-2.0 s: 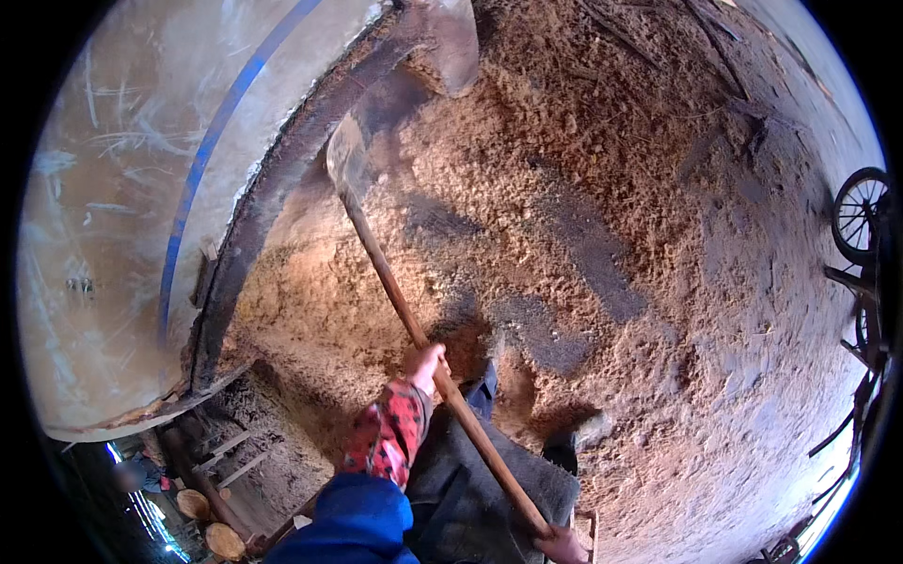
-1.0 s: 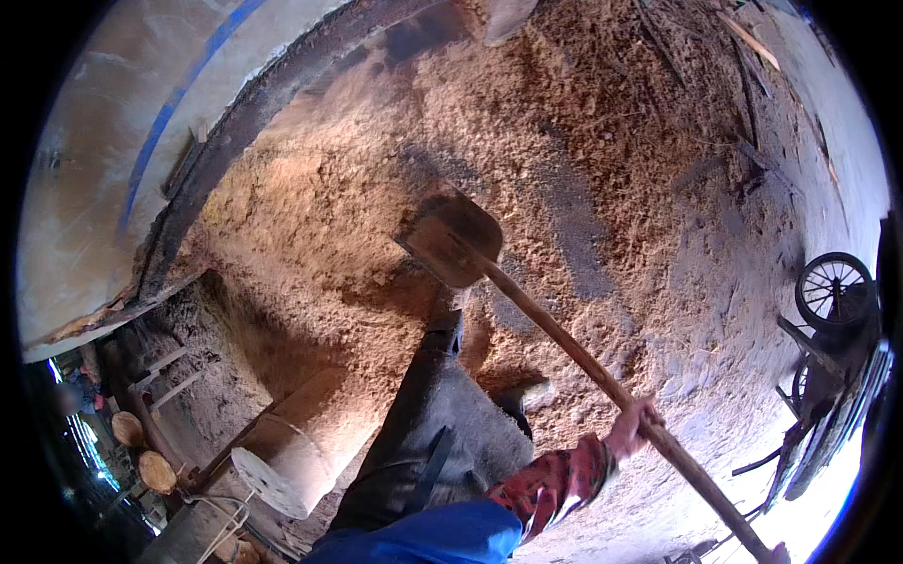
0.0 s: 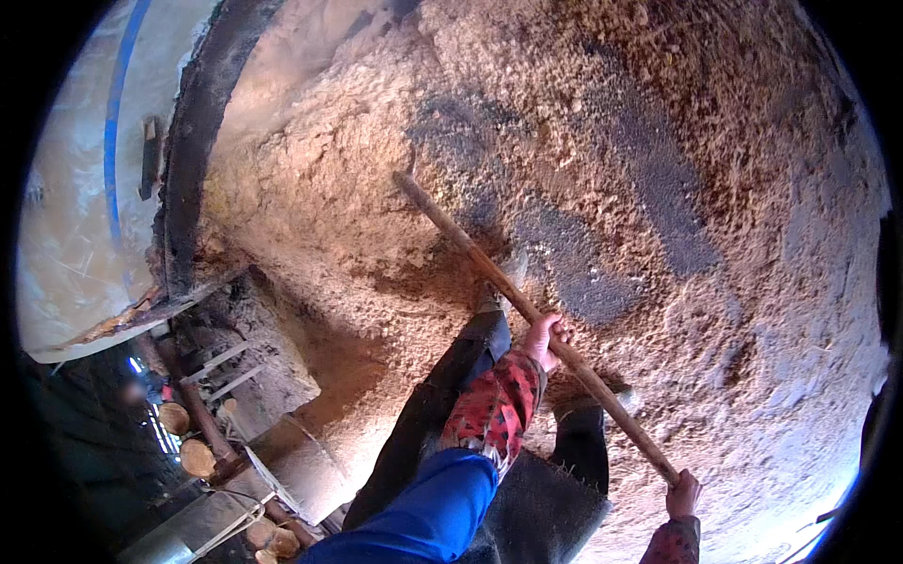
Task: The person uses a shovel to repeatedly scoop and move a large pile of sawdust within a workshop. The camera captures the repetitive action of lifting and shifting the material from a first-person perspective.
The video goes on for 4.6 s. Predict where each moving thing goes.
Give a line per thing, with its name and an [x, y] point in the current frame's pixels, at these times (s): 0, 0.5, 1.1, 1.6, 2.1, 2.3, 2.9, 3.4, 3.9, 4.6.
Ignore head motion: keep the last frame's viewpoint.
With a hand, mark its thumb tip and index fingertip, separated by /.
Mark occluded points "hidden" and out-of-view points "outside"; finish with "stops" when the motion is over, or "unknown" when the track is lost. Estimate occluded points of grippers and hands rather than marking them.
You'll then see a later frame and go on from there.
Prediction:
long wooden-handled shovel: [508, 289] [517, 313] [521, 343] [368, 165] [404, 197] [460, 262] [617, 398] [634, 232] [470, 186] [550, 280]
left hand: [560, 311]/[557, 319] [565, 340]/[559, 348] [575, 395]/[568, 403] [405, 190]/[401, 195] [461, 263]/[457, 274] [557, 418]/[561, 432] outside [728, 334]/[744, 355] [518, 240]/[515, 259] [606, 375]/[601, 392]
right hand: [677, 482]/[679, 480] [660, 500]/[664, 496] outside [498, 466]/[511, 459] [539, 517]/[553, 517] outside unknown

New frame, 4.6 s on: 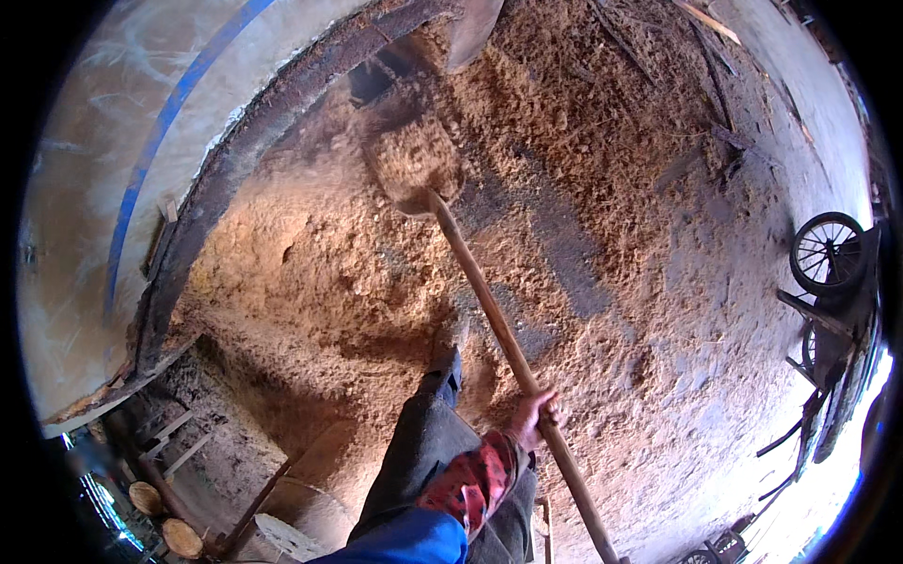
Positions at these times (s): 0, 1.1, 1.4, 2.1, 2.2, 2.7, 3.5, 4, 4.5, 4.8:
long wooden-handled shovel: [505, 338] [445, 344] [504, 375] [557, 336] [486, 305] [452, 327] [495, 383] [401, 319] [380, 248] [398, 277]
left hand: [553, 388]/[553, 398] [482, 367]/[480, 376] [561, 425]/[558, 432] [606, 354]/[618, 367] [522, 307]/[525, 313] [493, 343]/[491, 349] [562, 435]/[559, 439] [440, 340]/[434, 348] [404, 257]/[402, 266] [434, 306]/[430, 312]
right hand: outside [572, 551]/[580, 549] outside [767, 486]/[766, 489] [715, 455]/[715, 458] [599, 478]/[609, 476] [646, 563]/[649, 560] [545, 498]/[555, 500] [472, 457]/[481, 455] [496, 482]/[506, 476]

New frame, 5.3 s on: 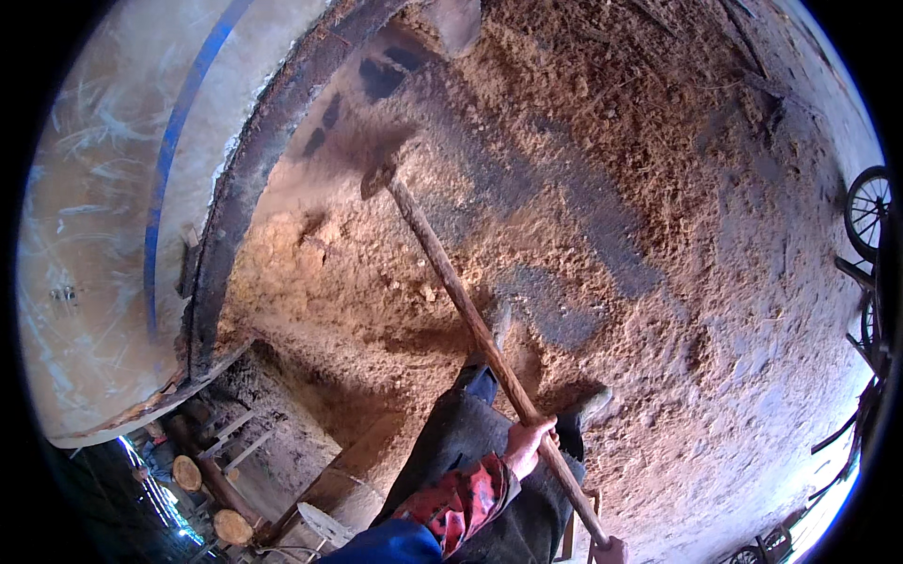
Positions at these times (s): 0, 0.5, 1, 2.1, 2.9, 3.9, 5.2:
long wooden-handled shovel: [477, 326] [444, 306] [431, 212] [444, 321] [479, 392] [499, 380] [487, 366]
left hand: [555, 419]/[548, 422] [507, 366]/[502, 371] [462, 230]/[461, 237] [489, 363]/[501, 371] [513, 395]/[508, 401] [536, 395]/[536, 404] [508, 351]/[509, 358]
right hand: [594, 543]/[600, 545] [578, 514]/[585, 516] [549, 389]/[563, 386] [590, 527]/[595, 524] outside outside [751, 473]/[760, 471]

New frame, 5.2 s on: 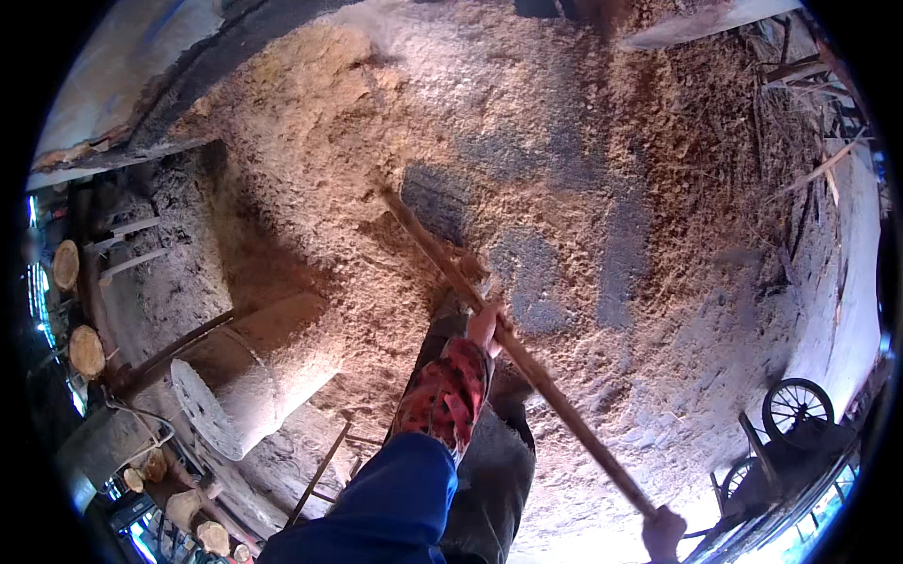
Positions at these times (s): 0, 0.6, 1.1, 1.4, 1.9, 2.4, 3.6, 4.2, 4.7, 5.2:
long wooden-handled shovel: [478, 306] [479, 350] [481, 307] [473, 182] [478, 284] [544, 377] [474, 298] [483, 336] [487, 271] [480, 153]
left hand: [502, 303]/[499, 310] [514, 386]/[509, 390] [509, 353]/[503, 356] [491, 202]/[484, 204] [511, 342]/[503, 347] [587, 468]/[579, 471] [500, 321]/[494, 326] [520, 417]/[513, 419] [508, 299]/[501, 304] [493, 170]/[482, 175]
right hand: [654, 516]/[661, 518] [580, 557]/[585, 558] [526, 563]/outside [506, 477]/[514, 474] [518, 548]/[524, 551] outside [541, 503]/[551, 506] outside [509, 515]/[508, 523] [478, 433]/[488, 427]

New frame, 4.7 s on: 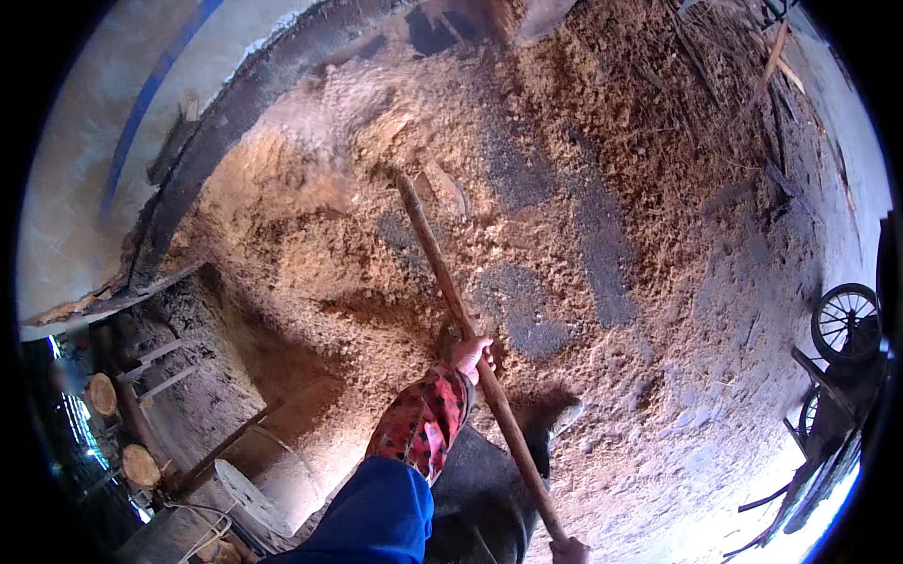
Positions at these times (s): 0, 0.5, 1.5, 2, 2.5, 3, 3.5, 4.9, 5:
long wooden-handled shovel: [463, 319] [403, 217] [554, 400] [570, 396] [489, 280] [432, 200] [463, 321] [480, 301] [480, 295]
left hand: [490, 339]/[484, 345] [427, 225]/[419, 233] [599, 510]/[597, 511] [628, 491]/[631, 495] [531, 313]/[526, 321] [461, 218]/[454, 229] [507, 397]/[501, 403] [512, 361]/[516, 369] [505, 383]/[509, 392]
right hand: [555, 542]/[558, 549] [491, 473]/[502, 465] outside outside [580, 535]/[597, 528] [511, 452]/[515, 452] outside [611, 470]/[622, 468] [610, 451]/[622, 450]

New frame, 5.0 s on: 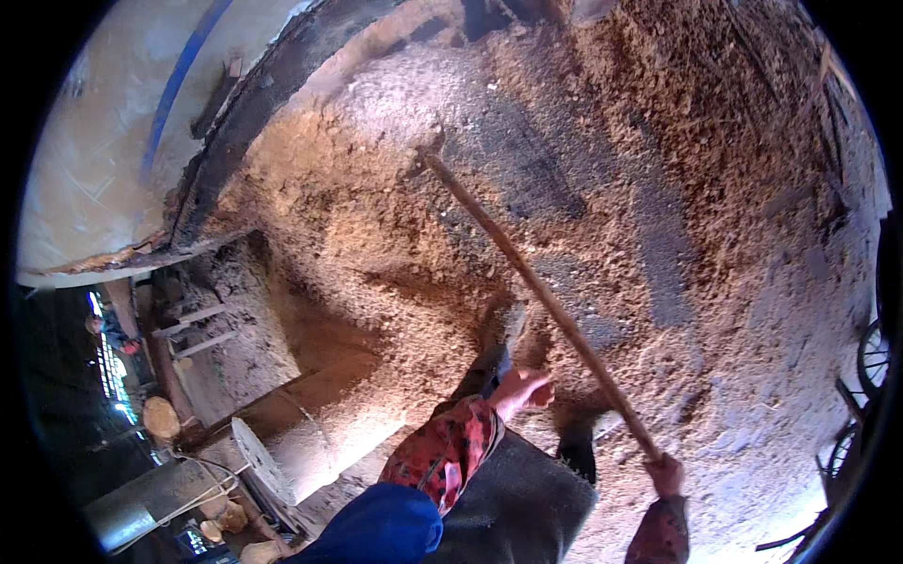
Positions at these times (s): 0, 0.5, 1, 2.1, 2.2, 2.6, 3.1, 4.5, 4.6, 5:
long wooden-handled shovel: [531, 279] [530, 263] [517, 294] [498, 284] [484, 258] [453, 164] [432, 216] [483, 345] [491, 365] [474, 374]
left hand: [546, 374]/[549, 384] [560, 356]/[560, 367] [550, 321]/[548, 327] [535, 319]/[528, 327] [521, 284]/[514, 291] [476, 171]/[475, 184] [472, 254]/[462, 263] [534, 428]/[527, 431] [548, 450]/[542, 452] [506, 383]/[498, 391]
right hand: [645, 464]/[657, 465] [652, 414]/[661, 412] [614, 474]/[619, 474] [576, 533]/[584, 540] [568, 513]/[577, 514] [504, 433]/[510, 441] [495, 488]/[504, 481] outside outside outside

